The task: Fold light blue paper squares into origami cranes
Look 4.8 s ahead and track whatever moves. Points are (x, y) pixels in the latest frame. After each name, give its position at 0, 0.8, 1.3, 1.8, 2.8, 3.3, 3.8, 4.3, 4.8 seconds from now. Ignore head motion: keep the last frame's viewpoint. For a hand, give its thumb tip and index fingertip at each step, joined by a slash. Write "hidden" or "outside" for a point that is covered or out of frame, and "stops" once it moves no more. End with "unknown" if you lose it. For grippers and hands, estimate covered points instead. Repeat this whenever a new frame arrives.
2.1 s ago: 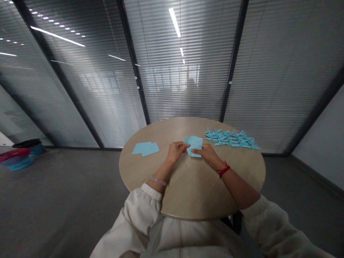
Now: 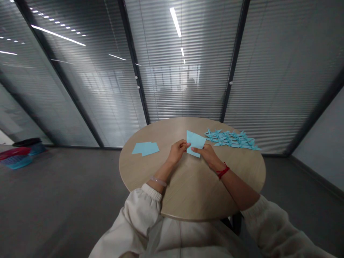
light blue paper being folded: (195, 143) (192, 147) (190, 149) stops
left hand: (191, 144)/(188, 148) (187, 141)/(186, 147) (183, 138)/(183, 144) (184, 137)/(185, 145) (187, 139)/(189, 145) (187, 139)/(189, 144) (188, 139)/(189, 139) (192, 142)/(191, 142) (185, 138)/(188, 139)
right hand: (192, 149)/(191, 145) (189, 153)/(188, 148) (187, 156)/(187, 152) (188, 155)/(187, 150) (195, 146)/(191, 141) (196, 145)/(191, 140) (193, 149)/(186, 145) (197, 144)/(195, 139) (195, 147)/(189, 146)

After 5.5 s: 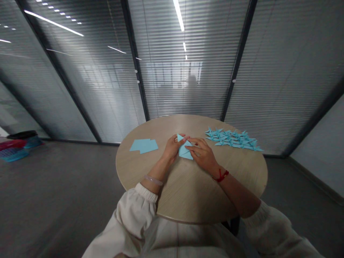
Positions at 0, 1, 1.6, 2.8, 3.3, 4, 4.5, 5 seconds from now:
light blue paper being folded: (185, 149) (188, 154) (187, 155) (185, 157) (185, 157) (186, 156) (187, 157) (186, 155)
left hand: (188, 139)/(185, 136) (193, 144)/(190, 138) (189, 140)/(190, 140) (187, 139)/(187, 144) (185, 138)/(185, 143) (190, 143)/(187, 148) (194, 145)/(187, 150) (190, 142)/(187, 146)
right hand: (191, 150)/(185, 148) (189, 150)/(189, 154) (188, 152)/(189, 155) (186, 155)/(187, 158) (186, 155)/(186, 159) (187, 153)/(188, 158) (188, 151)/(189, 156) (188, 150)/(189, 156)

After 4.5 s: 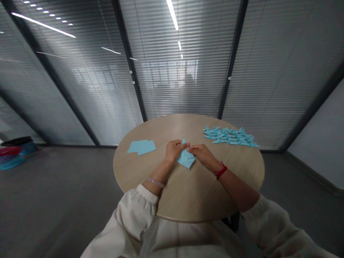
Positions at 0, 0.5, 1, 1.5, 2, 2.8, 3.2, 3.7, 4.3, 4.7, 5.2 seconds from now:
light blue paper being folded: (186, 156) (184, 154) (183, 151) (183, 150) (183, 149) (183, 151) (182, 152) (182, 151) (185, 144) (189, 139) (188, 139)
left hand: (192, 144)/(185, 149) (188, 141)/(186, 145) (185, 138)/(183, 142) (185, 137)/(182, 141) (189, 144)/(185, 141) (185, 138)/(184, 141) (182, 136)/(181, 140) (178, 133)/(179, 138) (181, 135)/(180, 133) (189, 148)/(185, 130) (183, 140)/(183, 133)
right hand: (187, 150)/(188, 155) (187, 149)/(188, 155) (187, 149)/(187, 154) (188, 149)/(187, 154) (189, 147)/(188, 153) (188, 149)/(188, 154) (188, 150)/(187, 155) (187, 150)/(187, 155) (192, 145)/(190, 151) (196, 141)/(194, 145) (193, 143)/(192, 147)

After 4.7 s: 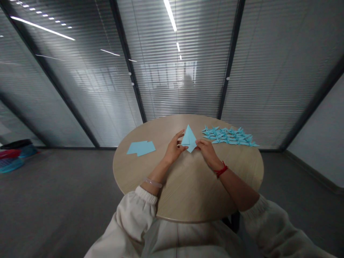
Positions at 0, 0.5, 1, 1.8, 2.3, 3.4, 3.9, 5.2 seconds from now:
light blue paper being folded: (189, 140) (187, 140) (190, 149) (187, 146) (188, 149) (186, 149) (187, 147) (186, 150)
left hand: (189, 148)/(184, 131) (182, 141)/(183, 134) (188, 144)/(187, 149) (184, 140)/(183, 146) (186, 143)/(185, 148) (182, 137)/(183, 148) (186, 139)/(190, 145) (186, 140)/(185, 143)
right hand: (195, 142)/(193, 146) (192, 143)/(191, 148) (193, 145)/(194, 142) (195, 148)/(192, 145) (193, 145)/(193, 140) (192, 143)/(192, 143) (193, 142)/(193, 141) (194, 140)/(189, 140)

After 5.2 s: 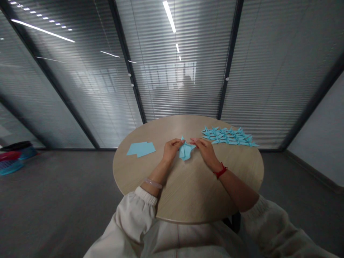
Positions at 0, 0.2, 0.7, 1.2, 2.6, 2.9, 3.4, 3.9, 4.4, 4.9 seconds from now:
light blue paper being folded: (186, 150) (185, 149) (187, 149) (187, 148) (182, 148) (187, 144) (186, 143) (189, 143) (191, 141) (189, 150)
left hand: (186, 141)/(185, 143) (184, 139)/(184, 141) (185, 139)/(182, 140) (185, 140)/(182, 141) (183, 139)/(182, 140) (186, 141)/(185, 138) (184, 141)/(186, 138) (187, 141)/(190, 138) (186, 139)/(191, 135) (188, 141)/(188, 138)
right hand: (194, 140)/(189, 140) (194, 141)/(188, 141) (187, 149)/(188, 142) (187, 147)/(188, 142) (187, 147)/(185, 145) (191, 145)/(187, 143) (188, 144)/(187, 140) (190, 142)/(188, 139) (193, 139)/(189, 134) (193, 139)/(190, 136)

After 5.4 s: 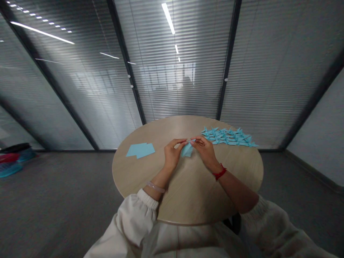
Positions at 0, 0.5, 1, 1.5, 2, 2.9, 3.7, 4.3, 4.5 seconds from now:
left hand: (188, 142)/(187, 141) (188, 143)/(187, 140) (187, 142)/(186, 138) (187, 141)/(186, 137) (189, 144)/(185, 139) (193, 153)/(192, 140) (186, 147)/(188, 139) (187, 141)/(190, 138) (187, 141)/(191, 138)
right hand: (191, 142)/(192, 140) (191, 142)/(192, 141) (192, 141)/(191, 140) (191, 142)/(191, 143) (190, 144)/(189, 147) (197, 140)/(196, 142) (190, 144)/(189, 141) (195, 140)/(193, 140) (195, 140)/(194, 140)

